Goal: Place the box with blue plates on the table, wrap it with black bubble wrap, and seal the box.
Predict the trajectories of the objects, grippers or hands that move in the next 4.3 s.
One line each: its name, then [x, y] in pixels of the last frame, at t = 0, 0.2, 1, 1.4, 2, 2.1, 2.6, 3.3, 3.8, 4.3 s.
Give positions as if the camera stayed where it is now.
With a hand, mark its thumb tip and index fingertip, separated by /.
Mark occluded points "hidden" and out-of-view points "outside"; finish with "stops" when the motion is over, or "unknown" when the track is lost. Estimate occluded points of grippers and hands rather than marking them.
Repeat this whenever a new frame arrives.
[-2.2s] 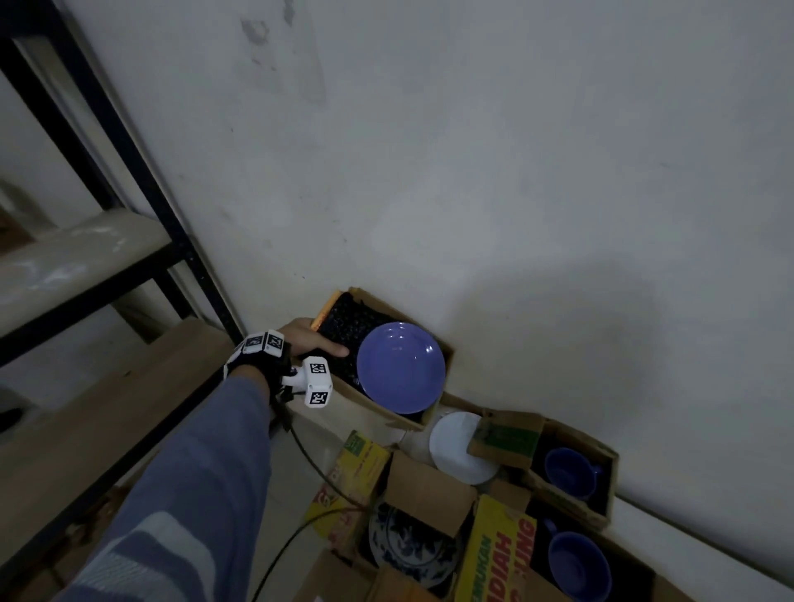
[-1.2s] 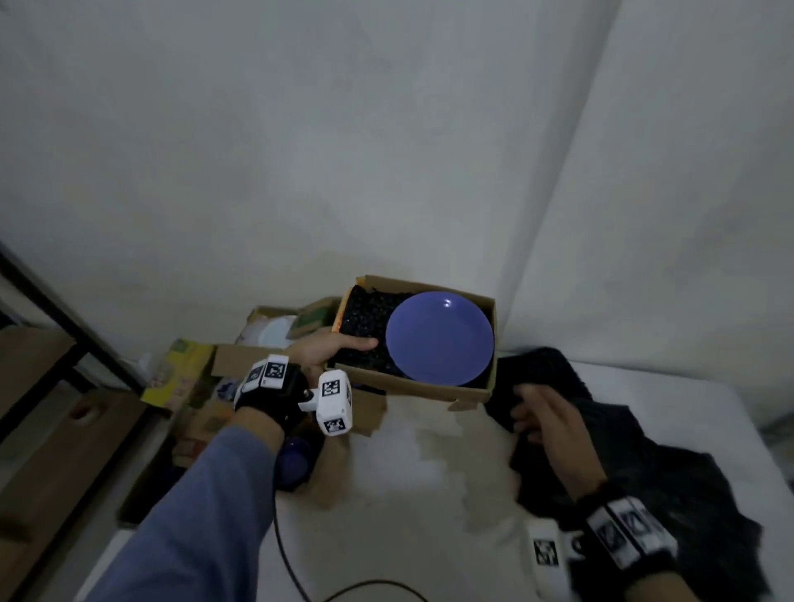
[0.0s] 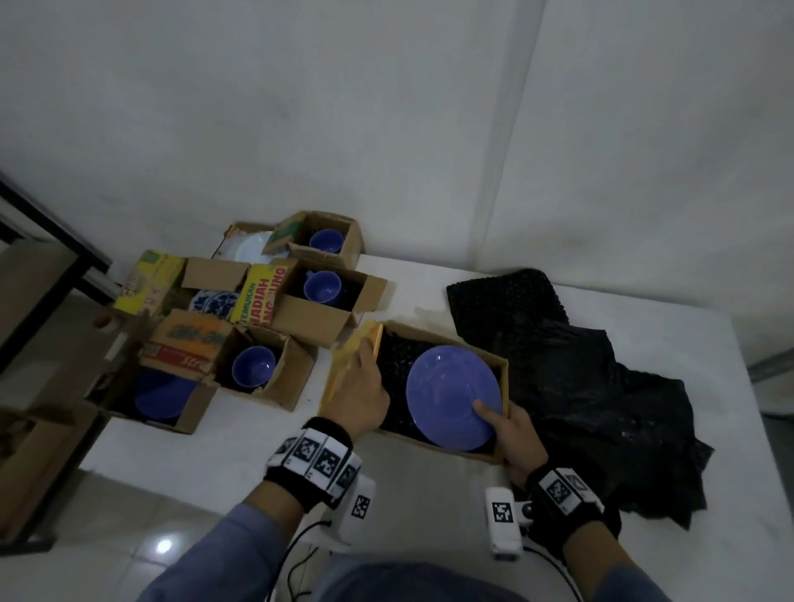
cardboard box with blue plates: [434, 392] [445, 422] [454, 447] [458, 453] [463, 453] [475, 457] stops
black bubble wrap sheet: [506, 304] [506, 304] [506, 304] [506, 304] [506, 304] [506, 304] [521, 303] [492, 306] [461, 365] [474, 434]
left hand: [379, 383]/[365, 336] [390, 421]/[373, 372] [465, 476]/[468, 411] [461, 471]/[471, 418] [453, 414]/[472, 409] [455, 414]/[478, 412] [532, 336]/[514, 300] [504, 285]/[514, 294] [453, 366]/[452, 368] [423, 420]/[410, 386]
right hand: [475, 400]/[470, 391] [485, 427]/[486, 418] [498, 464]/[520, 439] [527, 436]/[540, 434] [564, 411]/[573, 374] [574, 403]/[583, 367] [601, 394]/[599, 359] [590, 333]/[606, 311] [536, 359]/[545, 362] [571, 435]/[573, 431]

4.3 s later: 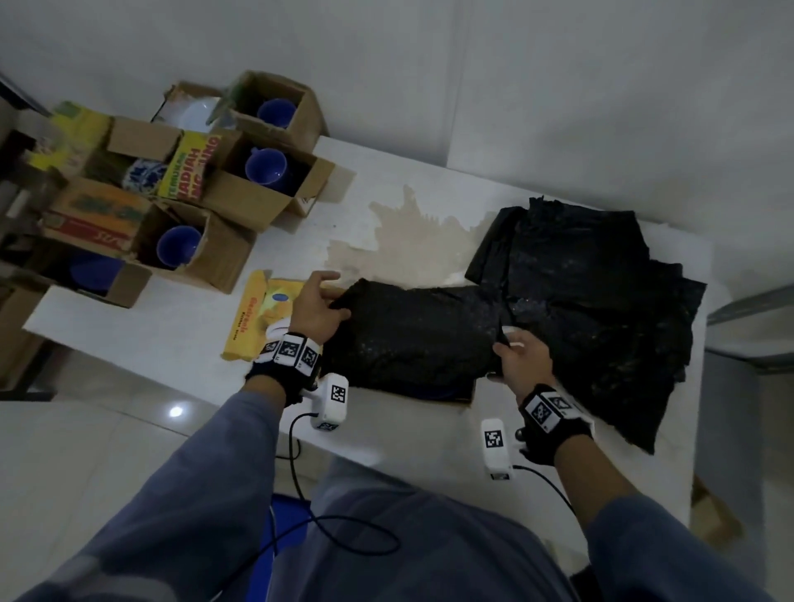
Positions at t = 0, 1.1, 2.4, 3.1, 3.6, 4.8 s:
cardboard box with blue plates: [403, 366] [411, 354] stops
black bubble wrap sheet: [416, 339] [423, 360] [424, 362] [423, 363] stops
left hand: [349, 316]/[340, 282] [379, 370]/[409, 311] [400, 390]/[415, 327] [388, 383]/[416, 308] stops
right hand: [497, 346]/[500, 342] [450, 382]/[453, 317] [446, 395]/[449, 336] [447, 395]/[454, 317] [418, 354]/[462, 329] [457, 382]/[476, 357]

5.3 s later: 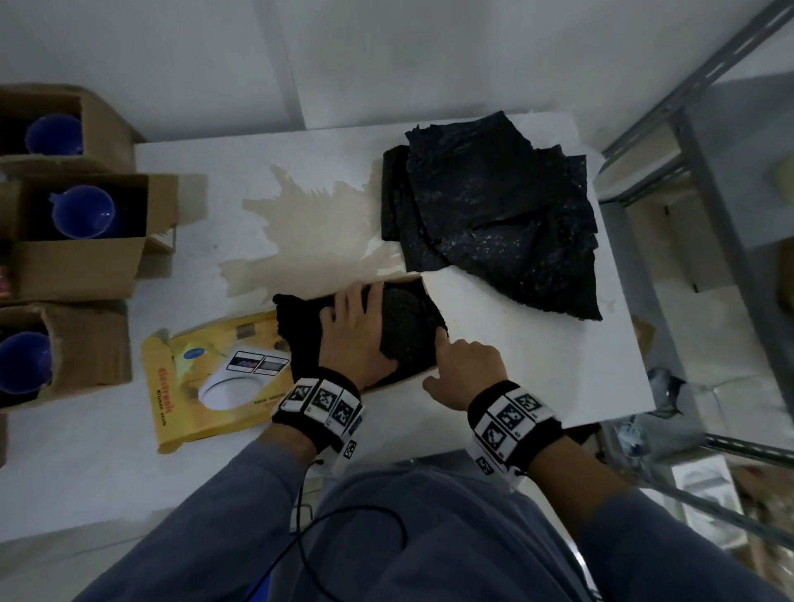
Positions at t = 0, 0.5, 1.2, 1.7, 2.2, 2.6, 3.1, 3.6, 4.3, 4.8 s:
cardboard box with blue plates: [366, 338] [368, 337] [359, 334] [356, 334] [353, 334] [361, 338] [360, 338] [358, 337] [361, 344] [379, 356]
black bubble wrap sheet: [368, 335] [362, 332] [351, 332] [349, 332] [346, 334] [361, 337] [364, 335] [364, 333] [362, 340] [376, 350]
left hand: [391, 361]/[376, 288] [431, 358]/[418, 297] [437, 340]/[419, 295] [424, 341]/[417, 297] [434, 356]/[417, 295] [377, 374]/[368, 304] [359, 374]/[349, 301] [355, 381]/[346, 299] [361, 400]/[371, 400] [371, 361]/[342, 322]
right hand: [427, 369]/[441, 319] [426, 386]/[445, 359] [418, 376]/[436, 340] [412, 364]/[430, 324] [426, 343]/[426, 314] [437, 362]/[442, 361] [421, 335]/[403, 292] [371, 342]/[388, 296] [418, 299]/[413, 293] [389, 348]/[378, 309]

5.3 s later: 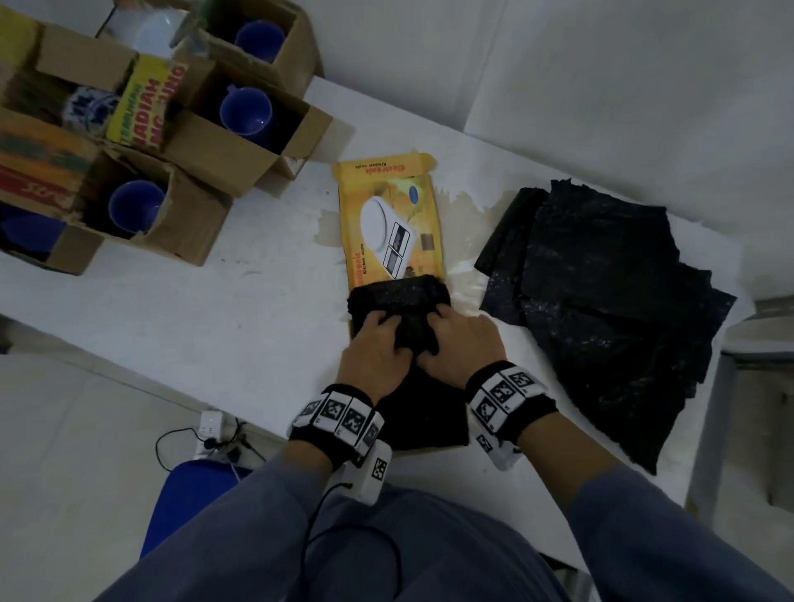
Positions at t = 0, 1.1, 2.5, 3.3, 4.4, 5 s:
cardboard box with blue plates: [407, 366] [407, 373] [408, 374] [409, 374] [412, 397] [410, 406]
black bubble wrap sheet: [408, 360] [410, 373] [410, 375] [409, 380] hidden hidden
left hand: [401, 349]/[398, 314] [404, 358]/[394, 313] [399, 353]/[396, 321] [365, 327]/[359, 309] [376, 354]/[375, 329] [370, 388]/[360, 357]
right hand: [421, 350]/[433, 318] [431, 348]/[443, 353] [412, 341]/[418, 325] [444, 288]/[447, 297] [480, 375]/[459, 344] [451, 385]/[461, 361]

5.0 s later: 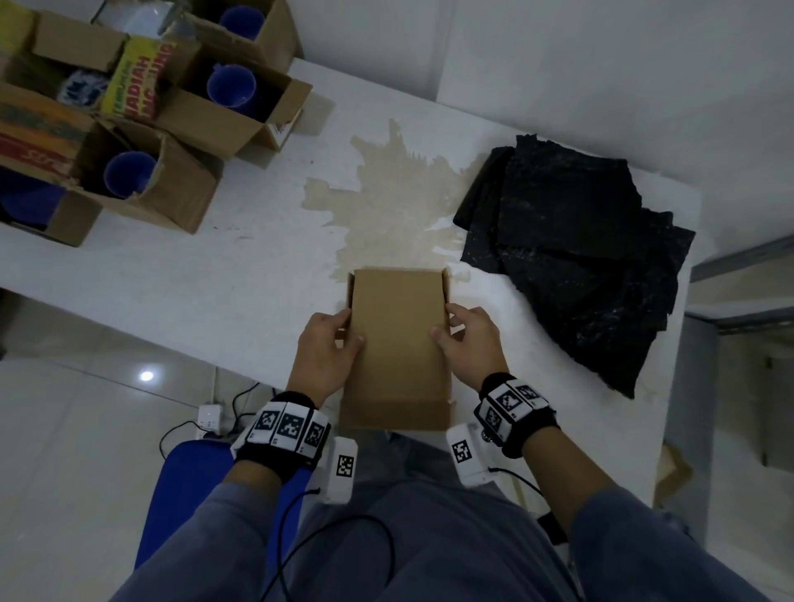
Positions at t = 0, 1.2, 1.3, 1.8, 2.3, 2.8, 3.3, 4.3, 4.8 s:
cardboard box with blue plates: [398, 346] [397, 344] [397, 344] [392, 275] [385, 234] [388, 217] [386, 204] [367, 265] [369, 263]
left hand: [359, 329]/[349, 304] [355, 389]/[347, 357] [356, 388]/[340, 358] [361, 314]/[348, 299] [351, 252]/[356, 256] [362, 247]/[357, 235] [344, 247]/[379, 158] [357, 237]/[341, 203] [376, 199]/[395, 172]
right hand: [436, 323]/[445, 304] [431, 382]/[444, 336] [432, 381]/[447, 337] [438, 303]/[440, 258] [417, 249]/[430, 203] [350, 260]/[401, 193] [376, 270]/[381, 177] [405, 247]/[461, 239] [432, 251]/[459, 231]

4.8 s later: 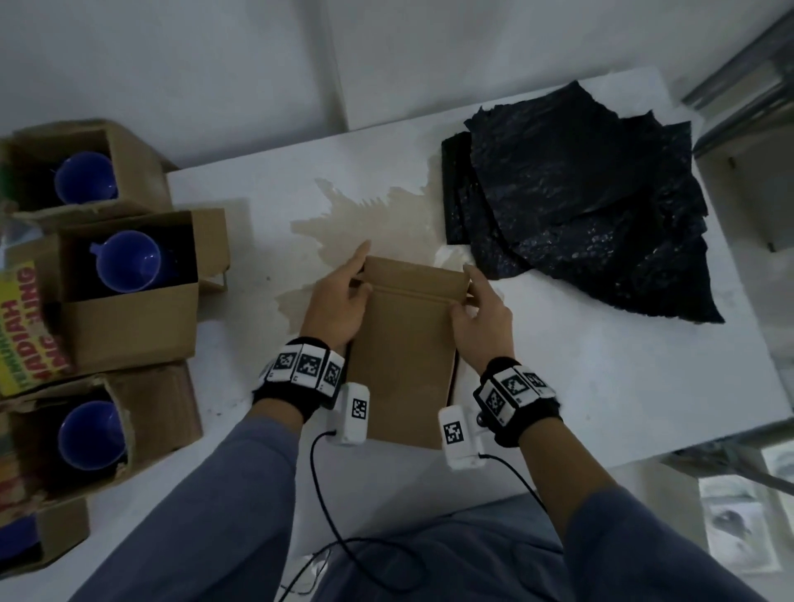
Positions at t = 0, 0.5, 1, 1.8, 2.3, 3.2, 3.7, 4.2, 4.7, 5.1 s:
cardboard box with blue plates: [404, 354] [402, 355] [403, 375] [408, 438] [409, 451] [404, 364] [408, 368] [360, 337] [370, 320] [361, 196]
left hand: [367, 285]/[367, 243] [369, 283]/[371, 254] [364, 293]/[363, 278] [357, 362]/[356, 349] [358, 368]/[359, 373] [390, 321]/[351, 296] [393, 320]/[354, 297] [406, 308]/[394, 247] [389, 385]/[380, 294] [355, 286]/[306, 224]
right hand: [459, 303]/[470, 263] [456, 300]/[455, 281] [450, 316]/[446, 301] [447, 368]/[452, 348] [445, 370]/[442, 365] [429, 296]/[440, 290] [440, 301]/[446, 301] [433, 329]/[454, 345] [407, 380]/[403, 284] [394, 252]/[402, 190]

